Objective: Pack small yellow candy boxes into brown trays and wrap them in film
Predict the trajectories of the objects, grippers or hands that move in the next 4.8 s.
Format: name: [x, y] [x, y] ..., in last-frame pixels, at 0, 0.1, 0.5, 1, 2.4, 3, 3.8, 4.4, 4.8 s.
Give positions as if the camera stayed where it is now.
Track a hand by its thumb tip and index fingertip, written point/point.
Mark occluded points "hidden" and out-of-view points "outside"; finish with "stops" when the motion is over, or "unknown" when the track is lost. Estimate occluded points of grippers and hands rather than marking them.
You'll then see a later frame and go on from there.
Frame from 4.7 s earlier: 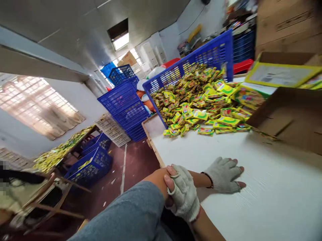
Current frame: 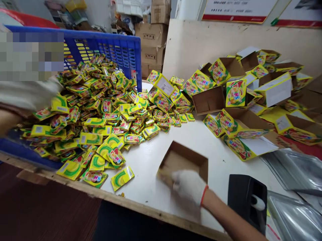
brown cardboard tray: [183, 167] [175, 182] [196, 187] stops
small yellow candy box: [190, 117] [190, 117] [190, 117] [190, 117] hidden [172, 131] [195, 178] [176, 198] [177, 195]
small yellow candy box: hidden hidden hidden hidden hidden hidden [161, 177] [160, 184] [161, 181]
right hand: [176, 182]/[177, 184] [168, 205]/[169, 201] [181, 120]/[179, 120] [177, 116]/[176, 118] unknown

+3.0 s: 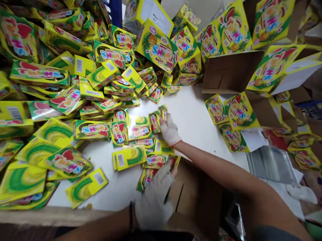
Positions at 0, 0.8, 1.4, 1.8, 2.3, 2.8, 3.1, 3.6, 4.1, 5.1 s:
small yellow candy box: [163, 114] [200, 212] [159, 201] outside stops
small yellow candy box: hidden [148, 205] [142, 190] [148, 225] [160, 233] outside [174, 240] [176, 235] outside outside
left hand: [163, 202]/[175, 169] [189, 217]/[183, 213] [138, 203]/[137, 174] [134, 237]/[142, 219] [148, 233]/[162, 221] [158, 236]/[169, 223] [157, 232]/[165, 217] [164, 227]/[172, 213] outside/[171, 221] outside
right hand: [159, 120]/[161, 115] [203, 224]/[201, 200] [169, 197]/[163, 193] [173, 215]/[164, 193] [172, 224]/[161, 199] [184, 236]/[175, 221] [183, 229]/[180, 236] [182, 218]/[173, 206] [181, 238]/[169, 228] outside

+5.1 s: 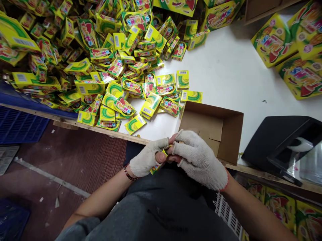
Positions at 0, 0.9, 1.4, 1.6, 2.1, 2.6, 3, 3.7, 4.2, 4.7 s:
small yellow candy box: [160, 161] [162, 168] [160, 167] [159, 167] [160, 160] [159, 165] [161, 167] [162, 165] [167, 163] [164, 165]
left hand: [167, 157]/[182, 143] [167, 160]/[175, 166] [163, 158]/[174, 167] [160, 155]/[175, 166] [154, 146]/[171, 157] [154, 152]/[175, 158] [152, 154]/[178, 159] [161, 162]/[178, 162] [168, 165]/[176, 165] [168, 165]/[176, 165]
right hand: [173, 152]/[169, 156] [178, 155]/[172, 157] [180, 156]/[161, 158] [177, 158]/[157, 155] [171, 155]/[162, 144] [172, 158]/[163, 151] [174, 160]/[165, 154] [175, 159]/[165, 152] [177, 158]/[167, 153] [177, 156]/[170, 159]

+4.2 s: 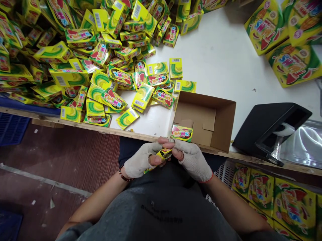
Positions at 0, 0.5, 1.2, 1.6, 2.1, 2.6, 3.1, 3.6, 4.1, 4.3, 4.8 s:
small yellow candy box: [161, 157] [159, 159] [156, 163] [161, 159] [156, 157] [155, 158] [159, 148] [161, 143] [198, 115] [201, 108] [183, 123]
left hand: [163, 159]/[171, 158] [163, 159]/[170, 158] [159, 155]/[171, 161] [162, 162]/[161, 147] [161, 169]/[159, 151] [169, 170]/[163, 167] [163, 151]/[161, 141] [145, 132]/[155, 132] [155, 103]/[159, 98] [174, 109]/[170, 93] [172, 128]/[180, 108]
right hand: [171, 151]/[161, 147] [171, 149]/[165, 153] [168, 157]/[162, 158] [163, 159]/[159, 159] [163, 157]/[158, 148] [161, 158]/[157, 165] [169, 147]/[165, 135] [174, 140]/[170, 128] [205, 115]/[205, 108] [210, 107]/[208, 100] [189, 119]/[186, 112]

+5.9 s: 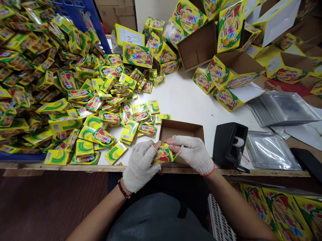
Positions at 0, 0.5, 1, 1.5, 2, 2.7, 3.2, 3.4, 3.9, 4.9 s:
small yellow candy box: [164, 153] [160, 145] [170, 130] [166, 145] [165, 147] [162, 146] stops
small yellow candy box: [129, 131] [129, 131] [129, 131] [129, 131] [128, 128] [165, 129] [162, 134] stops
small yellow candy box: hidden hidden hidden hidden hidden [127, 134] [127, 134] [127, 134] [126, 135] [173, 145]
left hand: [158, 160]/[161, 142] [159, 152]/[157, 135] [167, 127]/[163, 119] [161, 158]/[156, 141] [130, 135]/[124, 127] [178, 173]/[174, 165] [167, 172]/[168, 171] [168, 172]/[169, 170] [134, 146]/[125, 133] [141, 148]/[140, 143]
right hand: [169, 147]/[165, 144] [164, 150]/[160, 135] [172, 123]/[168, 115] [162, 139]/[161, 141] [170, 142]/[168, 143] [174, 129]/[168, 126] [169, 133]/[165, 132] [167, 136]/[164, 136] [173, 141]/[169, 135] [174, 145]/[166, 139]

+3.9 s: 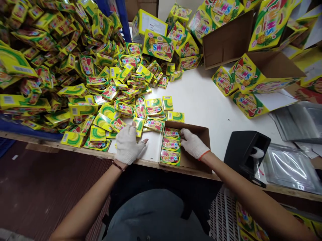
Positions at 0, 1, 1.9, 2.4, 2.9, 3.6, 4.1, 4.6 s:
small yellow candy box: [137, 127] [186, 144] [193, 159] stops
small yellow candy box: [126, 143] [126, 143] [167, 141] [189, 144] [192, 145] [194, 147] stops
small yellow candy box: [154, 125] [154, 125] [154, 125] [156, 125] [151, 122] [180, 136] [180, 124] [187, 135]
left hand: [144, 138]/[136, 125] [153, 141]/[151, 136] [160, 149]/[161, 133] [161, 141]/[171, 130] [151, 129]/[149, 120] [168, 141]/[185, 134] unknown
right hand: [183, 139]/[179, 133] [186, 143]/[178, 136] [184, 140]/[182, 144] [186, 143]/[182, 144] [195, 145]/[192, 141] [187, 132]/[183, 133] [194, 130]/[190, 122] [189, 136]/[188, 132]

